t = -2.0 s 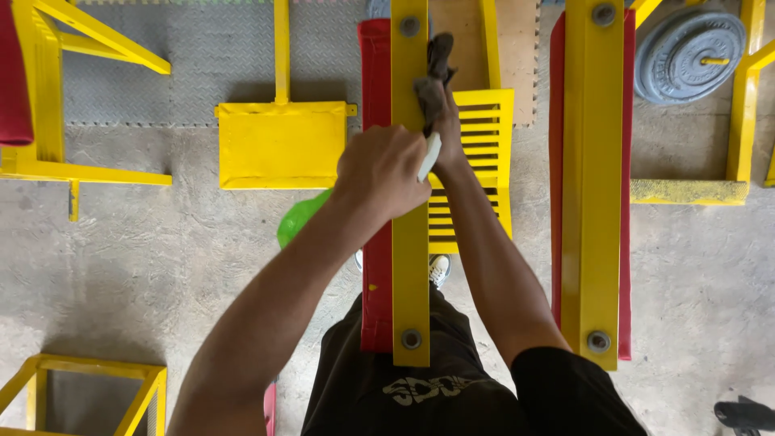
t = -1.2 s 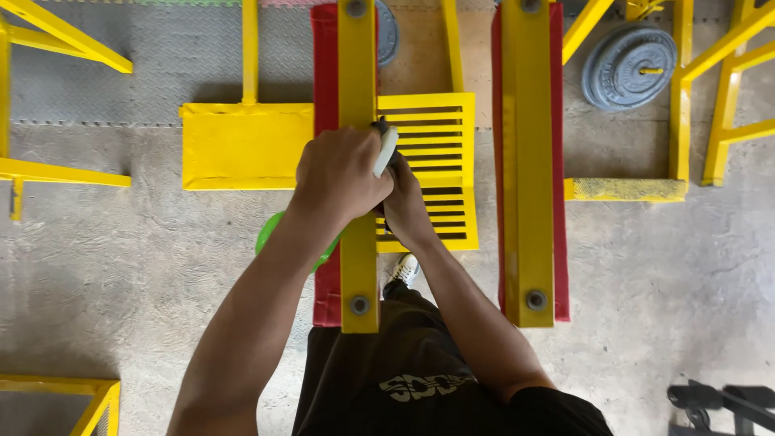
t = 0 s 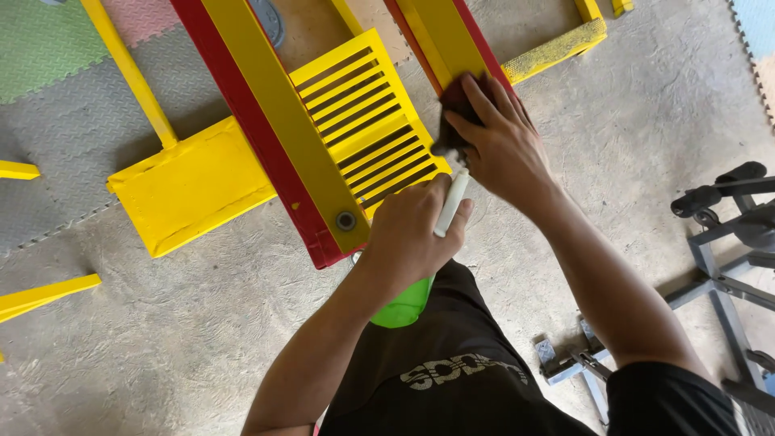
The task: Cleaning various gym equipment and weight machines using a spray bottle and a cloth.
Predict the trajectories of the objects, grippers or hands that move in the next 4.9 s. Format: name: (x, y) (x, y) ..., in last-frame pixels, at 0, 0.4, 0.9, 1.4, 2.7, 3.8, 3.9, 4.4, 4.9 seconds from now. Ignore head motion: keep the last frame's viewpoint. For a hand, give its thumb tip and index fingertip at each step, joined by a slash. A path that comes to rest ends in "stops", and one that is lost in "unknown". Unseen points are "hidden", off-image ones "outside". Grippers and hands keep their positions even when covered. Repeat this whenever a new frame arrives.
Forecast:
green spray bottle with white nozzle: (414, 276) (441, 250) (478, 237) (458, 222) (407, 115) (394, 57) (391, 52) (483, 53) (500, 69)
dark gray and maroon cleaning cloth: (459, 114) (476, 113) (441, 93) (459, 130) (417, 32) outside outside outside outside
left hand: (468, 202)/(449, 205) (463, 188)/(453, 171) (468, 177)/(450, 154) (459, 159)/(443, 141) (391, 69)/(386, 59) (401, 17)/outside (408, 1)/outside outside outside
right hand: (464, 144)/(446, 120) (472, 167)/(461, 146) (443, 102)/(451, 87) (475, 131)/(486, 126) (438, 68)/(441, 57) outside outside outside (466, 55)/(454, 3)

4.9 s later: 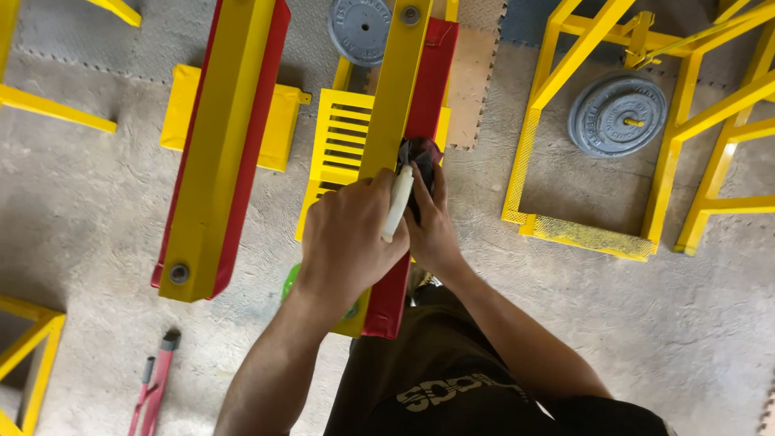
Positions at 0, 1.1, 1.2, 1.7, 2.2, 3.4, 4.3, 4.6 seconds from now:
green spray bottle with white nozzle: (325, 260) (419, 227) (431, 233) (456, 266) (438, 325) (413, 395) (446, 258) (450, 221)
dark gray and maroon cleaning cloth: (420, 163) (427, 96) (435, 54) (420, 167) (432, 141) (425, 262) (444, 133) (459, 80)
left hand: (398, 214)/(383, 201) (474, 157)/(451, 144) (481, 165)/(450, 149) (451, 193)/(440, 199) (443, 263)/(427, 256) (425, 342)/(411, 335) (475, 200)/(445, 176) (479, 157)/(445, 129)
right hand: (398, 208)/(415, 163) (433, 99)/(443, 59) (438, 63)/(448, 25) (434, 194)/(417, 175) (439, 149)/(425, 157) (433, 252)/(409, 260) (443, 93)/(420, 106) (468, 41)/(433, 50)

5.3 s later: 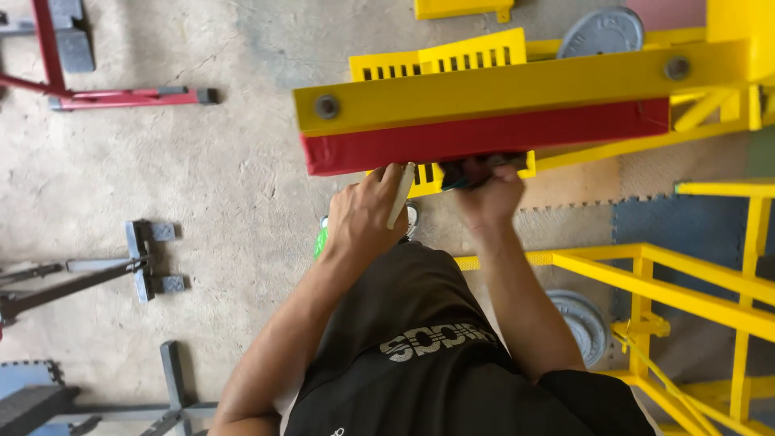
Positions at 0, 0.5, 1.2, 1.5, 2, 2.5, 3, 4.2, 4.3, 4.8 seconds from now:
green spray bottle with white nozzle: (344, 233) (293, 262) (227, 264) (210, 262) (210, 248) (252, 242) (285, 248) (388, 230) (393, 227) (369, 230)
dark gray and maroon cleaning cloth: (477, 171) (347, 187) (308, 143) (323, 138) (298, 147) (314, 121) (324, 127) (583, 87) (616, 83) (422, 121)
left hand: (399, 206)/(406, 164) (311, 222)/(306, 191) (247, 227)/(242, 206) (232, 231)/(232, 198) (233, 225)/(235, 190) (283, 220)/(283, 176) (313, 229)/(311, 188) (413, 209)/(417, 163) (420, 205)/(426, 160) (388, 204)/(380, 165)
right hand: (497, 165)/(490, 133) (359, 177)/(346, 156) (300, 187)/(282, 162) (301, 173)/(313, 147) (297, 186)/(299, 180) (305, 160)/(269, 110) (340, 141)/(312, 133) (558, 101)/(571, 67) (600, 92)/(610, 63) (412, 155)/(387, 138)

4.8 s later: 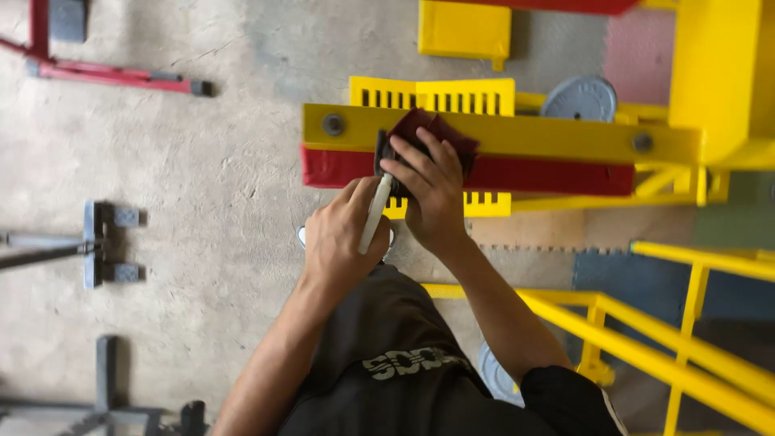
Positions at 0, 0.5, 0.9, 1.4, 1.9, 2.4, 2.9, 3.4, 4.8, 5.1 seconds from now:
green spray bottle with white nozzle: (361, 242) (247, 317) (142, 428) outside outside outside outside outside outside outside
dark gray and maroon cleaning cloth: (424, 148) (255, 254) (134, 360) outside outside outside outside outside outside outside
left hand: (382, 220)/(380, 182) (244, 277)/(220, 256) (117, 392)/(88, 384) outside outside outside outside outside outside outside
right hand: (409, 178)/(389, 158) (273, 246)/(239, 244) (152, 345)/(110, 362) outside outside outside outside outside outside outside

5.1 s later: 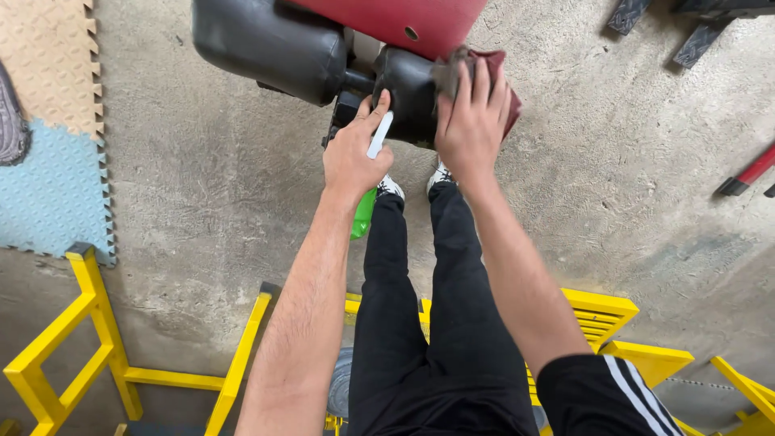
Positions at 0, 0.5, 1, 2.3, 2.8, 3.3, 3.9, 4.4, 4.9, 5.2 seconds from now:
green spray bottle with white nozzle: (367, 194) (369, 196) (367, 194) (361, 191) (369, 191) (339, 189) (285, 190) (269, 186) (275, 183) (270, 176)
dark gray and maroon cleaning cloth: (476, 87) (433, 97) (440, 113) (460, 81) (419, 116) outside (191, 46) (221, 60) (260, 89) (176, 30)
left hand: (378, 149)/(387, 89) (379, 152)/(384, 90) (377, 148)/(383, 89) (387, 139)/(386, 86) (377, 142)/(375, 93) (325, 145)/(325, 122) (261, 157)/(259, 137) (244, 149)/(239, 132) (245, 147)/(237, 130) (241, 133)/(233, 117)
right hand: (445, 99)/(463, 74) (431, 102)/(437, 71) (426, 143)/(437, 103) (457, 106)/(481, 64) (414, 154)/(414, 111) (315, 27)/outside (215, 76)/(163, 15) (252, 97)/(220, 90) (297, 112)/(265, 106) (206, 78)/(160, 34)

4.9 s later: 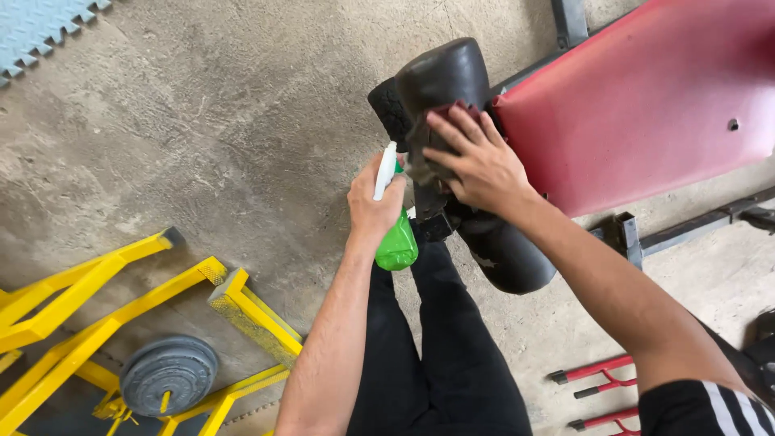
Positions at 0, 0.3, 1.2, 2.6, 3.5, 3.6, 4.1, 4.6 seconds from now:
green spray bottle with white nozzle: (394, 220) (407, 220) (541, 223) (495, 167) (646, 194) (654, 188) (620, 131) (620, 118)
dark gray and maroon cleaning cloth: (438, 145) (427, 59) (663, 173) (581, 117) (736, 152) (750, 145) (759, 31) (729, 63)
left hand: (396, 177)/(397, 157) (416, 173)/(417, 155) (589, 176)/(587, 155) (545, 139)/(559, 78) (702, 182)/(720, 140) (712, 175)/(730, 131) (682, 88)/(657, 92) (676, 72)/(666, 76)
right hand: (449, 184)/(429, 158) (405, 100)/(418, 51) (650, 188)/(689, 161) (537, 142)/(569, 106) (704, 162)/(749, 149) (728, 149)/(768, 143) (719, 56)/(774, 16) (693, 91)/(730, 54)

